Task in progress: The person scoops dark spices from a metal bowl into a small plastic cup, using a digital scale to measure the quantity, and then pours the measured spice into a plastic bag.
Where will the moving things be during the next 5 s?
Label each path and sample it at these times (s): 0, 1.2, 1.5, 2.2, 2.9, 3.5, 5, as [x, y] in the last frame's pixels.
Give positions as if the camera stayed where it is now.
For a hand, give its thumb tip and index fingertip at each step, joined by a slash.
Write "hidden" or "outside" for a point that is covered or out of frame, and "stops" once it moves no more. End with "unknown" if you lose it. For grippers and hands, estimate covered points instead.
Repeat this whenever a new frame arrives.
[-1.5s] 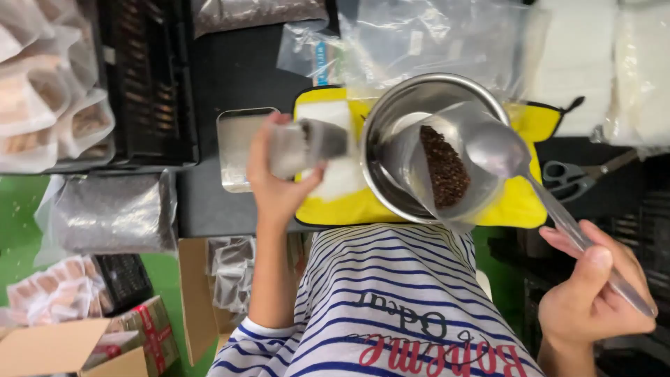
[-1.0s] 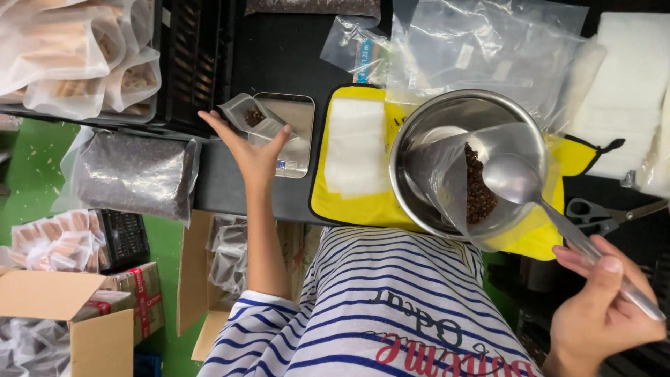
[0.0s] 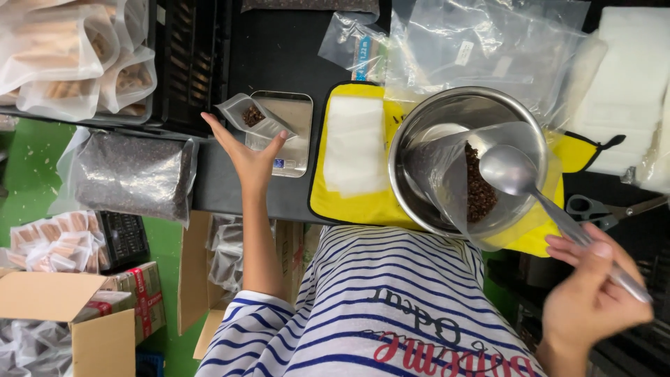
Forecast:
large metal spoon: [555, 213] [587, 246] [624, 250] [575, 228] [569, 223] [503, 195] [587, 236]
small frosted plastic pouch: [256, 117] [461, 168] [421, 149] [254, 118] [254, 118] [254, 119] [437, 166]
left hand: [284, 131]/[204, 117] [466, 200]/[450, 121] [437, 181]/[404, 99] [283, 124]/[194, 116] [273, 140]/[189, 132] [281, 120]/[215, 106] [445, 203]/[426, 121]
right hand: [600, 241]/[587, 224] [667, 324]/[647, 297] outside/[667, 322] [646, 278]/[629, 257] [643, 267]/[621, 245] [518, 213]/[514, 198] [640, 289]/[625, 264]

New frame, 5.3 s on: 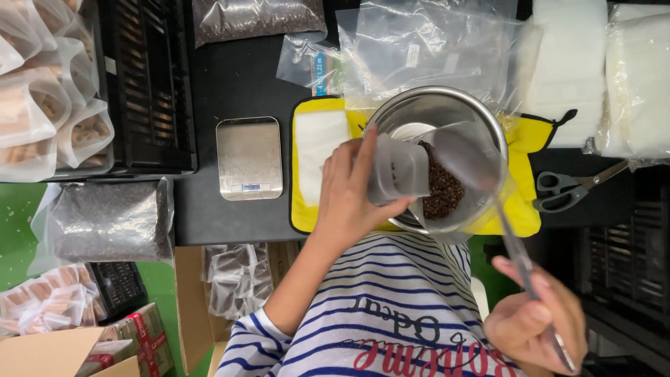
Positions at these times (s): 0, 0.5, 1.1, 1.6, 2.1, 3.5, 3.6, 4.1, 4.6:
large metal spoon: [505, 225] [526, 217] [521, 210] [518, 209] [480, 195] stops
small frosted plastic pouch: [397, 171] [215, 153] [213, 152] [213, 152] [245, 151] [365, 242] [352, 249] [198, 300] hidden
left hand: [414, 199]/[374, 129] [242, 151]/[189, 146] [229, 168]/[138, 180] [240, 158]/[154, 165] [276, 154]/[224, 133] [358, 243]/[364, 244] [339, 253]/[348, 249] [210, 320]/[208, 327] [333, 162]/[289, 148]
right hand: [545, 303]/[541, 281] [576, 248]/[559, 233] [566, 236]/[552, 221] [567, 238]/[549, 224] [527, 240]/[610, 233] [373, 234]/[368, 237] [364, 238]/[364, 241] [357, 239]/[352, 198] [373, 264]/[369, 243]

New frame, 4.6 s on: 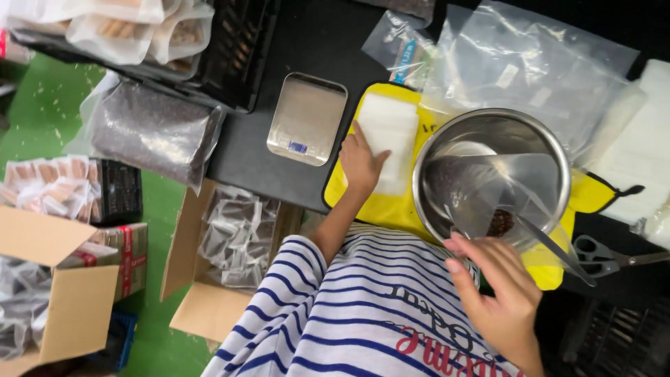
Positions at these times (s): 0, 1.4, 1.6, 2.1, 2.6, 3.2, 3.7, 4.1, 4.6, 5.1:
large metal spoon: [539, 236] [539, 236] [539, 236] [539, 236] [539, 236] [539, 236] [539, 236] [539, 236] [564, 242] [549, 236]
small frosted plastic pouch: [387, 141] [371, 176] [391, 193] [383, 166] [371, 160] [404, 168] [419, 197] [420, 204] [413, 206] [414, 215]
left hand: [389, 151]/[354, 122] [411, 222]/[404, 221] [415, 205]/[405, 213] [386, 190]/[377, 205] [420, 216]/[412, 219] [355, 133]/[349, 116] [386, 169]/[384, 145] [450, 237]/[469, 170] [434, 154]/[463, 180] [436, 157]/[460, 180]
right hand: [450, 261]/[452, 239] [384, 235]/[402, 229] [406, 211]/[402, 229] [424, 189]/[433, 217] [410, 208]/[415, 202] [413, 216]/[442, 194] [460, 252]/[486, 237] [629, 288]/outside [603, 241]/[589, 247] [592, 233]/[561, 245]

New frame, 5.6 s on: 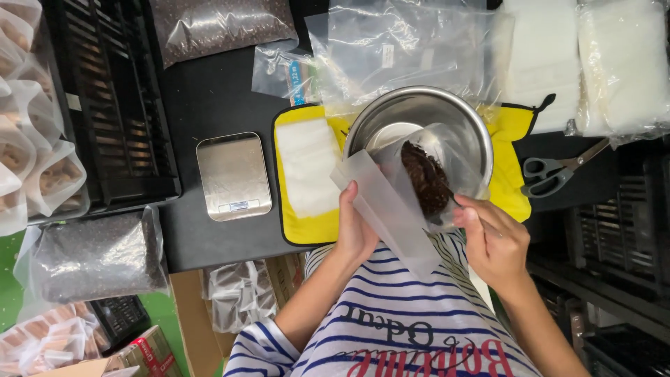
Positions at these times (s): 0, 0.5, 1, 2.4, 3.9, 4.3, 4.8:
large metal spoon: [461, 204] [498, 202] [553, 227] [516, 198] [458, 190] [469, 208] [522, 195]
small frosted plastic pouch: [385, 213] [360, 213] [421, 194] [391, 196] [379, 200] [387, 202] [397, 195]
left hand: [349, 171]/[374, 171] [361, 210]/[361, 179] [433, 226]/[418, 146] [404, 232]/[380, 148] [386, 209]/[363, 157] [397, 214]/[377, 160] [407, 229]/[389, 148]
right hand: [464, 208]/[450, 204] [552, 212]/[528, 205] [634, 255]/[599, 240] [582, 209]/[555, 203] [456, 193]/[450, 187] [479, 210]/[464, 202] [586, 205]/[561, 202]

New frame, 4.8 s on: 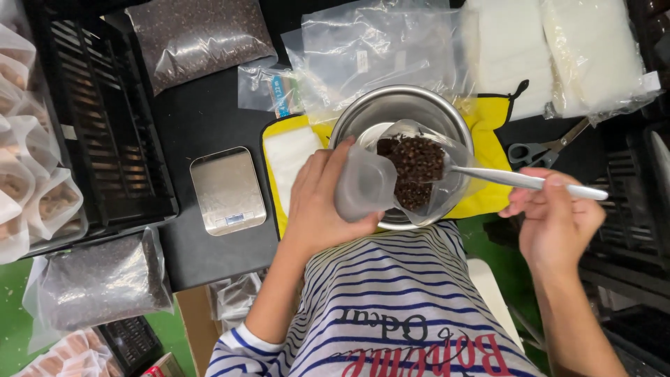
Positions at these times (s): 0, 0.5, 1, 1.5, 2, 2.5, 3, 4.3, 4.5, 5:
large metal spoon: [494, 176] [500, 219] [433, 183] [490, 173] [536, 193] [526, 199] [490, 188] [474, 195] [398, 231] [448, 204]
small frosted plastic pouch: [365, 184] [392, 171] [360, 180] [370, 183] [398, 169] [301, 178] [186, 196] [248, 177] [308, 197] [335, 194]
left hand: [380, 216]/[352, 141] [409, 202]/[367, 124] [381, 199]/[346, 146] [395, 208]/[354, 139] [423, 199]/[387, 122] [324, 190]/[274, 145] [212, 191]/[135, 207] [280, 185]/[221, 153] [345, 220]/[300, 159] [360, 218]/[306, 156]
right hand: [550, 176]/[528, 176] [546, 287]/[527, 266] [432, 178]/[422, 193] [541, 176]/[520, 172] [611, 216]/[579, 199] [585, 235]/[562, 212] [541, 203]/[526, 188] [544, 253]/[530, 216] [419, 252]/[407, 234] [522, 213]/[489, 203]

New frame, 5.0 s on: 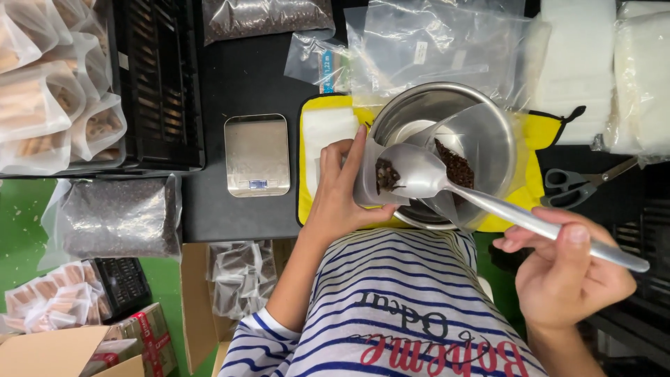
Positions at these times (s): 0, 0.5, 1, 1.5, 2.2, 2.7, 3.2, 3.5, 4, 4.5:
large metal spoon: [497, 206] [558, 208] [534, 208] [529, 195] [516, 205] [445, 224] [488, 212] [559, 217] [524, 211] [500, 200]
small frosted plastic pouch: [379, 175] [268, 155] [222, 159] [219, 157] [228, 156] [359, 189] [368, 180] [302, 159] [227, 145] [231, 146]
left hand: [397, 205]/[361, 130] [292, 170]/[245, 126] [255, 160]/[164, 157] [238, 175]/[149, 176] [251, 159]/[202, 139] [381, 214]/[359, 153] [384, 206]/[353, 140] [322, 177]/[285, 127] [256, 149]/[178, 146] [242, 168]/[164, 167]
right hand: [580, 228]/[541, 213] [619, 270]/[604, 241] [607, 243]/[588, 219] [596, 222]/[577, 202] [572, 240]/[560, 217] [472, 229]/[452, 218] [569, 240]/[537, 222] [644, 292]/[621, 259] [575, 228]/[561, 214] [530, 210]/[525, 201]

